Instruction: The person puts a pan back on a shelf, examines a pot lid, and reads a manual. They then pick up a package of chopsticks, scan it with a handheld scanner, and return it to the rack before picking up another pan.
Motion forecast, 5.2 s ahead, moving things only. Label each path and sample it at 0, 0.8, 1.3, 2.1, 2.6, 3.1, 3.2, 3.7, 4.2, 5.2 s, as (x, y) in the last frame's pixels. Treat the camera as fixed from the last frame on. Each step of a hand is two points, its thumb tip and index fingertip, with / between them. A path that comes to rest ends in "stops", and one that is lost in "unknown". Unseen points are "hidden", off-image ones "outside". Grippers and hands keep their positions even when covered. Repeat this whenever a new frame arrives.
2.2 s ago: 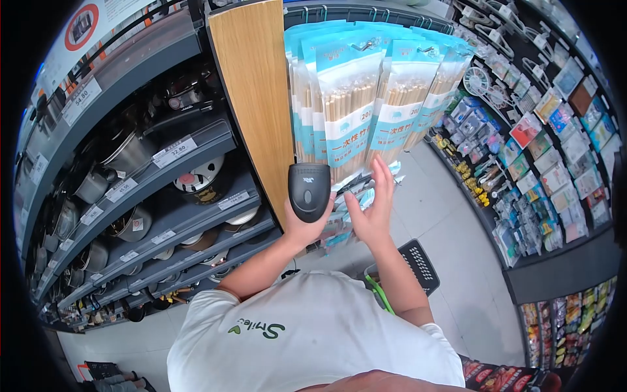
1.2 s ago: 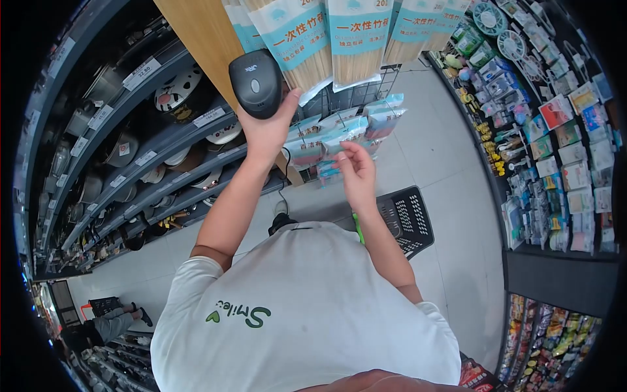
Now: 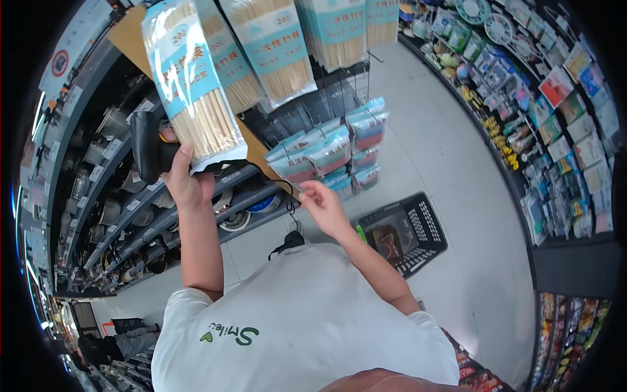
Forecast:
black handheld barcode scanner: (152, 147) (131, 141) (119, 165) (280, 210) (274, 226) (241, 151) (237, 143) (248, 173) (258, 196) (249, 164)
blue and white package of bamboo chopsticks: (191, 80) (181, 65) (163, 81) (338, 88) (342, 137) (281, 113) (278, 113) (377, 140) (394, 121) (282, 125)
left hand: (184, 145)/(173, 136) (180, 142)/(156, 130) (162, 171)/(145, 152) (296, 215)/(282, 187) (288, 232)/(284, 201) (258, 184)/(252, 169) (257, 175)/(260, 162) (261, 206)/(272, 180) (256, 232)/(272, 208) (259, 194)/(269, 164)
right hand: (301, 197)/(301, 188) (324, 212)/(322, 206) (342, 227)/(338, 223) (360, 228)/(384, 183) (327, 193)/(340, 169) (298, 159)/(303, 137) (295, 164)/(297, 136) (362, 211)/(382, 174) (358, 208)/(384, 169) (283, 205)/(304, 173)

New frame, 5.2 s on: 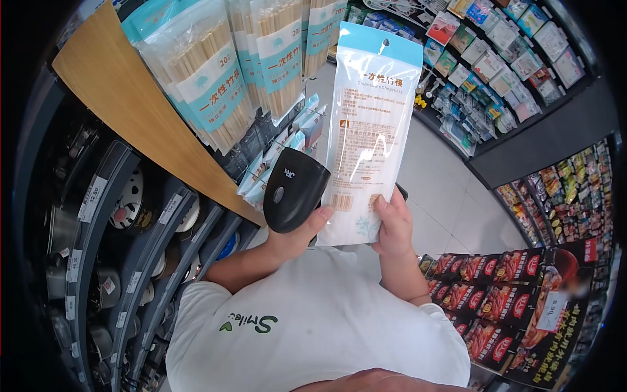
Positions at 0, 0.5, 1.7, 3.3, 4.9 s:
black handheld barcode scanner: (295, 190) (298, 193) (288, 207) (288, 204) (292, 208)
blue and white package of bamboo chopsticks: (368, 133) (370, 138) (354, 157) (347, 158) (352, 164)
left hand: (325, 211)/(318, 180) (327, 214)/(321, 185) (316, 229)/(311, 200) (317, 225)/(311, 196) (322, 229)/(314, 199)
right hand: (380, 199)/(363, 171) (378, 202)/(363, 174) (363, 218)/(349, 193) (360, 211)/(346, 188) (363, 217)/(350, 192)

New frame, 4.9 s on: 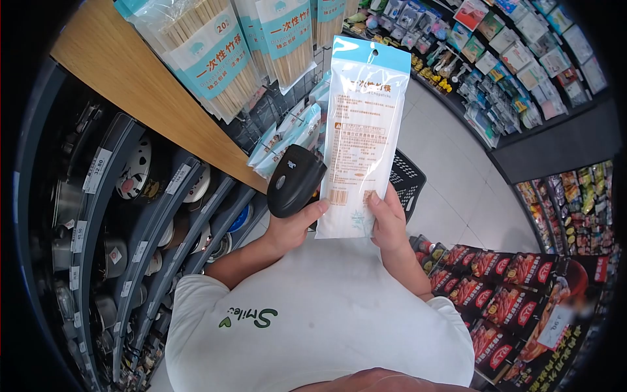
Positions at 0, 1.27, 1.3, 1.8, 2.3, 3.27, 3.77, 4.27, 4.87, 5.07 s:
right hand: (371, 196)/(359, 168) (367, 193)/(354, 170) (367, 193)/(354, 170) (368, 193)/(353, 170) (368, 195)/(354, 170) (359, 206)/(355, 173) (358, 204)/(352, 172) (359, 203)/(353, 170) (360, 200)/(351, 168) (364, 197)/(353, 165)

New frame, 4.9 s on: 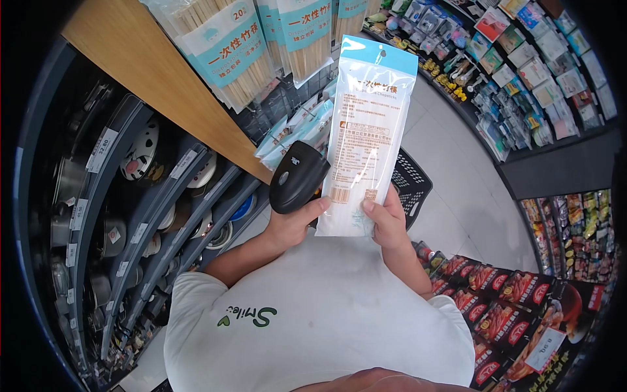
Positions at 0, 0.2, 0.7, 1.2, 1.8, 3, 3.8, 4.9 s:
black handheld barcode scanner: (298, 176) (302, 176) (304, 185) (309, 173) (327, 164) (354, 144) (345, 149) (302, 148)
blue and white package of bamboo chopsticks: (366, 136) (370, 133) (361, 129) (370, 128) (398, 126) (405, 110) (403, 112) (380, 123)
left hand: (325, 202)/(322, 172) (330, 200)/(326, 169) (338, 203)/(324, 172) (346, 190)/(331, 162) (358, 187)/(347, 162) (384, 168)/(376, 142) (378, 173)/(368, 148) (330, 182)/(326, 152)
right hand: (365, 204)/(360, 169) (370, 201)/(362, 167) (373, 195)/(359, 166) (397, 168)/(357, 157) (393, 146)/(396, 124) (417, 168)/(404, 155) (413, 174)/(399, 160) (355, 199)/(364, 166)

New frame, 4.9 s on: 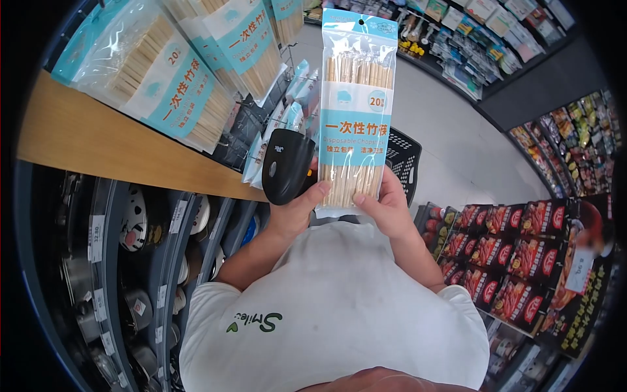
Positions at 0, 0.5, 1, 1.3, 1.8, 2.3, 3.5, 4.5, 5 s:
black handheld barcode scanner: (287, 166) (291, 162) (306, 165) (309, 171) (309, 183) (249, 203) (199, 201) (301, 211) (271, 286)
blue and white package of bamboo chopsticks: (356, 114) (354, 119) (372, 121) (381, 119) (378, 112) (284, 92) (191, 92) (165, 84) (165, 84)
left hand: (326, 189)/(312, 161) (326, 189)/(319, 164) (340, 192)/(333, 169) (344, 196)/(337, 169) (340, 202)/(321, 167) (292, 201)/(260, 174) (246, 179)/(204, 166) (300, 226)/(297, 217) (279, 292)/(275, 296)
right hand: (356, 197)/(354, 162) (358, 203)/(354, 172) (379, 203)/(368, 177) (383, 202)/(370, 179) (372, 194)/(361, 177) (325, 181)/(306, 163) (272, 143)/(250, 130) (374, 198)/(378, 193) (368, 188)/(372, 185)

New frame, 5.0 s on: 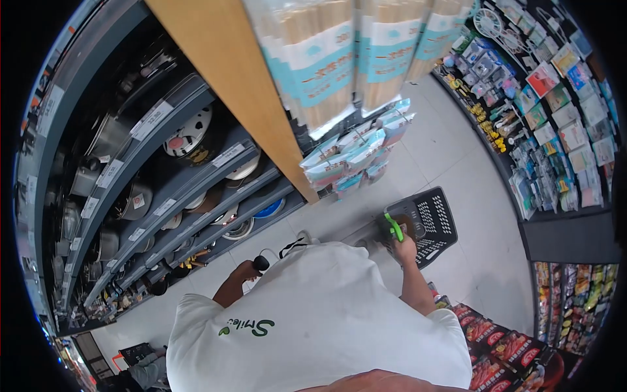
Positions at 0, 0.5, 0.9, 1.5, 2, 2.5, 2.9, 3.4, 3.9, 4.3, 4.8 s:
black handheld barcode scanner: (261, 264) (252, 240) (243, 239) (249, 247) (238, 267) (236, 270) (228, 282) (218, 266) (188, 274) (178, 265) (182, 278)
black shopping basket with green handle: (417, 230) (398, 233) (383, 239) (373, 247) (368, 253) (365, 258) (362, 261) (335, 273) (293, 274) (270, 280) (257, 285)
left hand: (264, 273)/(258, 274) (254, 251)/(250, 251) (244, 251)/(240, 251) (249, 259)/(244, 257) (237, 279)/(234, 277) (237, 283)/(233, 280) (229, 293)/(225, 292) (218, 278)/(215, 275) (191, 283)/(186, 283) (180, 275)/(178, 274) (183, 287)/(180, 286)
right hand: (394, 238)/(399, 238) (384, 233)/(391, 238) (368, 240)/(373, 248) (351, 266)/(360, 268) (348, 274)/(355, 275) (348, 272)/(356, 273) (346, 273)/(353, 273) (320, 269)/(328, 272) (290, 282)/(298, 285) (269, 288)/(277, 291) (254, 300)/(262, 301)

